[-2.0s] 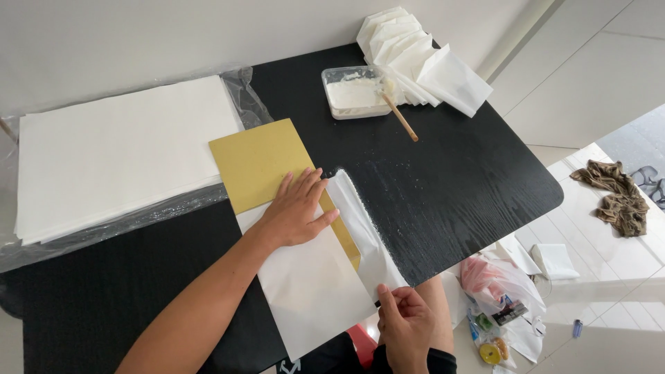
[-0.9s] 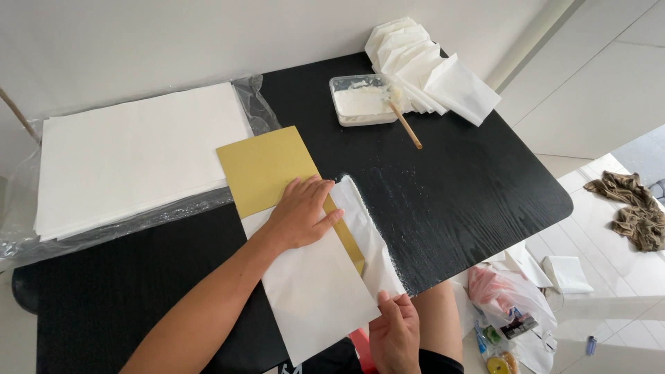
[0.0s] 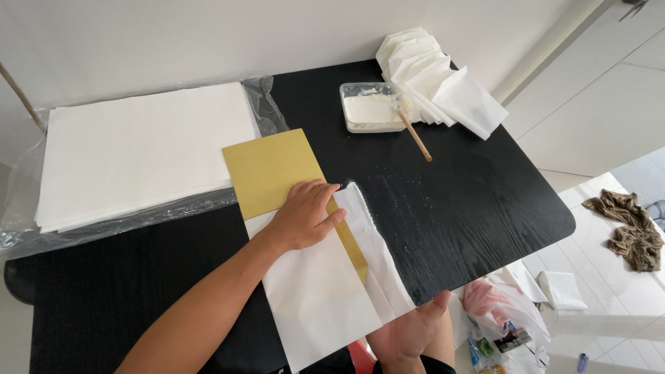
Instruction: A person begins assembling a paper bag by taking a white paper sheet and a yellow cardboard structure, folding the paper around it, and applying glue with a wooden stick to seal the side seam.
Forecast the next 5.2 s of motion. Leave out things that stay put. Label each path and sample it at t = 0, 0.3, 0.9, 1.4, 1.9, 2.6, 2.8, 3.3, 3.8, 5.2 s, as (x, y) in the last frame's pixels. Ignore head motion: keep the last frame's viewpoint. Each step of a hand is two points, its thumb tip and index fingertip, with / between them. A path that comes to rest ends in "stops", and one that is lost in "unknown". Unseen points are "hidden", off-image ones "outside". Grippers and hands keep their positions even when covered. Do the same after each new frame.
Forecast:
white paper sheet (bag): (322, 280) (323, 278) (321, 280) (321, 280) (313, 289) (292, 289) (290, 291) (297, 294) (305, 303) (308, 293)
yellow cardboard template: (275, 175) (277, 173) (277, 176) (276, 175) (278, 177) (272, 180) (271, 180) (274, 182) (257, 199) (276, 182)
left hand: (346, 212)/(340, 189) (346, 209)/(341, 188) (345, 205)/(341, 188) (346, 207)/(343, 187) (334, 254)/(319, 212) (324, 277)/(318, 250) (338, 288)/(332, 260) (343, 268)/(330, 240) (342, 263)/(332, 234) (242, 204)/(238, 217)
right hand: (444, 291)/(375, 251) (433, 289)/(377, 263) (414, 293)/(378, 267) (431, 278)/(374, 254) (385, 294)/(366, 272) (341, 281)/(372, 232) (338, 274)/(372, 228) (337, 266)/(373, 223) (344, 269)/(370, 227) (343, 269)/(376, 227)

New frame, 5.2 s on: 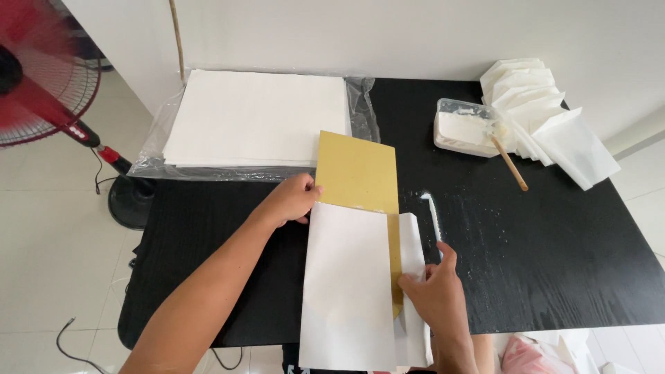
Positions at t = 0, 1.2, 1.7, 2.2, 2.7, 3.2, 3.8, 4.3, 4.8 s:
white paper sheet (bag): (359, 286) (343, 271) (343, 269) (343, 266) (348, 266) (353, 263) (355, 255) (356, 263) (356, 261)
yellow cardboard template: (357, 176) (347, 171) (348, 167) (352, 165) (358, 165) stops
left hand: (320, 187)/(314, 197) (359, 279)/(356, 221) (365, 288)/(364, 218) (366, 294)/(366, 214) (363, 291)/(385, 214) (364, 280)/(383, 215) (368, 278)/(385, 197) (364, 287)/(352, 233) (356, 292)/(347, 246)
right hand: (399, 275)/(440, 245) (426, 262)/(406, 242) (417, 260)/(399, 239) (383, 260)/(395, 234) (374, 269)/(382, 238) (332, 335)/(355, 279) (386, 304)/(394, 269) (390, 285)/(391, 253) (390, 249)/(393, 213)

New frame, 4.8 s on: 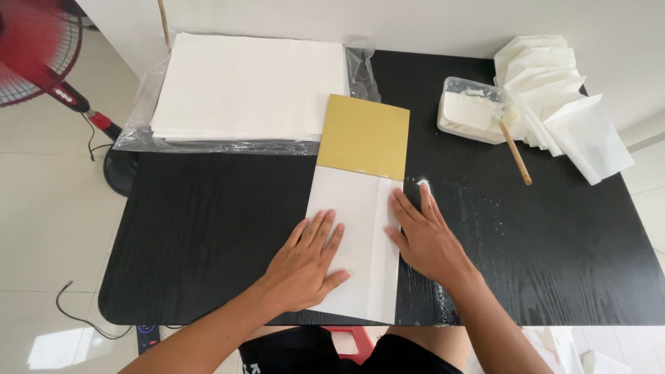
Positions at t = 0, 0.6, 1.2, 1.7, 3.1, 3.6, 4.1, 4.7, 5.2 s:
white paper sheet (bag): (351, 241) (353, 244) (353, 241) (353, 237) (351, 244) (352, 244) (350, 244) (354, 246) (351, 255)
yellow cardboard template: (364, 138) (360, 141) (359, 144) (358, 141) (351, 142) (352, 143) (349, 142) (341, 139) (339, 144)
left hand: (348, 273)/(343, 225) (354, 279)/(340, 223) (349, 307)/(342, 253) (340, 299)/(344, 255) (358, 231)/(329, 239) (334, 245)/(325, 238) (338, 254)/(348, 226) (344, 261)/(351, 226) (344, 239)/(351, 210)
right hand: (387, 230)/(393, 194) (365, 325)/(382, 264) (374, 317)/(408, 256) (395, 304)/(403, 251) (371, 279)/(384, 240) (372, 283)/(383, 235) (366, 284)/(363, 237) (370, 250)/(363, 208) (361, 245)/(358, 229)

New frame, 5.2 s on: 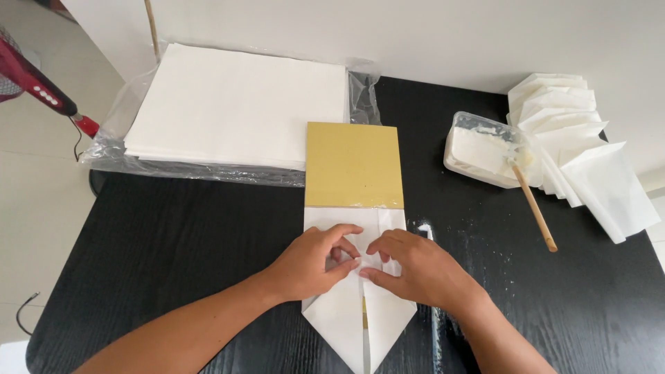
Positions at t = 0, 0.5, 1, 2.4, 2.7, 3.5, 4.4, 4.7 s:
white paper sheet (bag): (359, 283) (359, 284) (360, 284) (366, 289) (358, 315) (350, 362) (351, 256) (355, 257)
yellow cardboard template: (354, 166) (353, 167) (355, 167) (361, 172) (359, 198) (353, 244) (368, 160) (368, 160)
left hand: (353, 266)/(362, 235) (361, 260)/(366, 255) (353, 266)/(358, 253) (354, 262)/(331, 206) (350, 294)/(329, 232) (330, 348)/(321, 272) (331, 225)/(328, 210) (326, 265)/(331, 238)
right hand: (370, 273)/(367, 255) (373, 272)/(367, 264) (377, 271)/(371, 273) (367, 269)/(377, 224) (372, 268)/(374, 228) (367, 315)/(371, 263) (385, 265)/(378, 230) (386, 304)/(383, 236)

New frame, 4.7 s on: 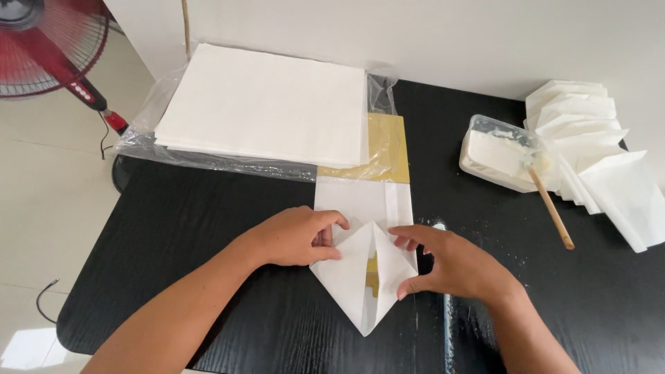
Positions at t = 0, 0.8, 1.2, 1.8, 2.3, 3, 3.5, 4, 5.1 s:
white paper sheet (bag): (366, 249) (367, 252) (367, 251) (369, 245) (366, 236) stops
yellow cardboard template: (383, 154) (387, 155) (385, 153) (389, 148) (391, 141) stops
left hand: (337, 256)/(343, 231) (354, 280)/(363, 229) (359, 308)/(369, 236) (363, 331)/(366, 225) (351, 300)/(360, 229) (334, 289)/(344, 262) (349, 248)/(345, 241) (353, 234)/(354, 207) (354, 234)/(359, 218)
right hand: (395, 297)/(395, 231) (376, 274)/(373, 233) (372, 280)/(372, 230) (369, 333)/(377, 229) (375, 299)/(376, 235) (390, 285)/(373, 265) (377, 266)/(379, 240) (386, 237)/(391, 229) (390, 236)/(393, 227)

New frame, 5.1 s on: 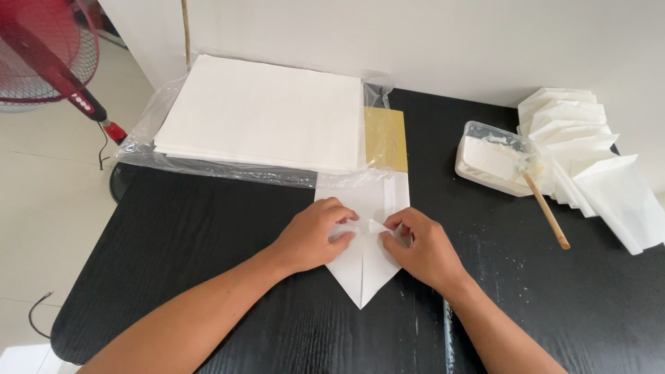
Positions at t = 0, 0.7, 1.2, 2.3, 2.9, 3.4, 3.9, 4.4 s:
left hand: (350, 235)/(354, 220) (361, 236)/(362, 224) (369, 236)/(367, 222) (359, 246)/(364, 244) (342, 310)/(358, 256) (344, 320)/(364, 247) (333, 281)/(357, 259) (339, 286)/(348, 265)
right hand: (385, 237)/(388, 229) (377, 240)/(384, 229) (379, 239)/(382, 229) (382, 251)/(380, 236) (376, 283)/(366, 253) (367, 307)/(365, 244) (375, 292)/(371, 287) (363, 307)/(363, 298)

